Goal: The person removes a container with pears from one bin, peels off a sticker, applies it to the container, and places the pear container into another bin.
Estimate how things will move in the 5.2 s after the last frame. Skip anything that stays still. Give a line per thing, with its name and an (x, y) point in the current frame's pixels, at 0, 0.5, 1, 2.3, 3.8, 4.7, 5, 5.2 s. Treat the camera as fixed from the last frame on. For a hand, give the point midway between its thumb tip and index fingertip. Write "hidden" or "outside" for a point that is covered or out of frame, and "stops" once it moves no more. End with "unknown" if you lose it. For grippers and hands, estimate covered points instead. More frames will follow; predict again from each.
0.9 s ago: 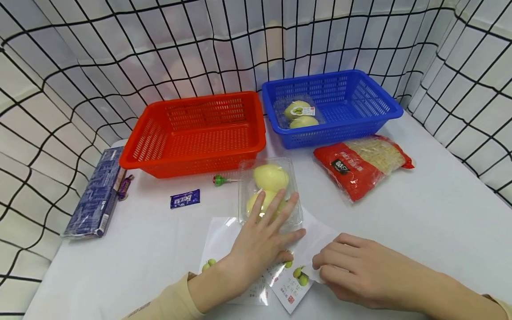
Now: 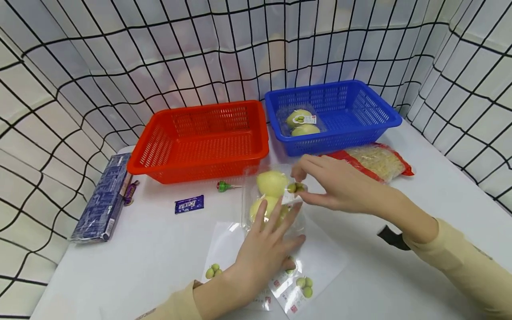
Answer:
clear plastic container of pears: (270, 197) (270, 197) (270, 197) (270, 197) (274, 201) (285, 186) (284, 161) (282, 156)
pear label sticker: (293, 192) (274, 183) (277, 187) (278, 192) (276, 197) (288, 183) (289, 159) (287, 156)
left hand: (290, 250) (278, 244) (265, 218) (276, 218) (245, 212) (257, 202) (255, 180) (254, 175)
right hand: (287, 190) (269, 181) (271, 187) (267, 171) (275, 171) (283, 149) (288, 127) (286, 129)

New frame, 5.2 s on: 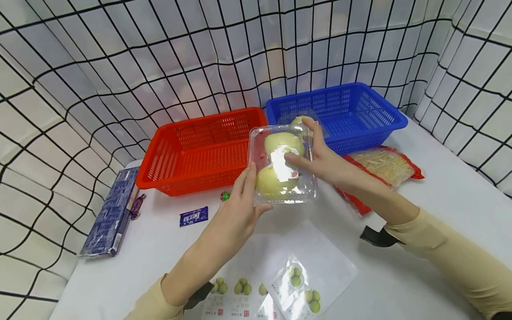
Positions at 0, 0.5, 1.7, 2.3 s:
clear plastic container of pears: (282, 164) (297, 145) (343, 114) (345, 122)
pear label sticker: (287, 164) (303, 142) (344, 103) (351, 116)
left hand: (254, 185) (244, 173) unknown
right hand: (285, 137) (300, 121) (338, 95) (341, 107)

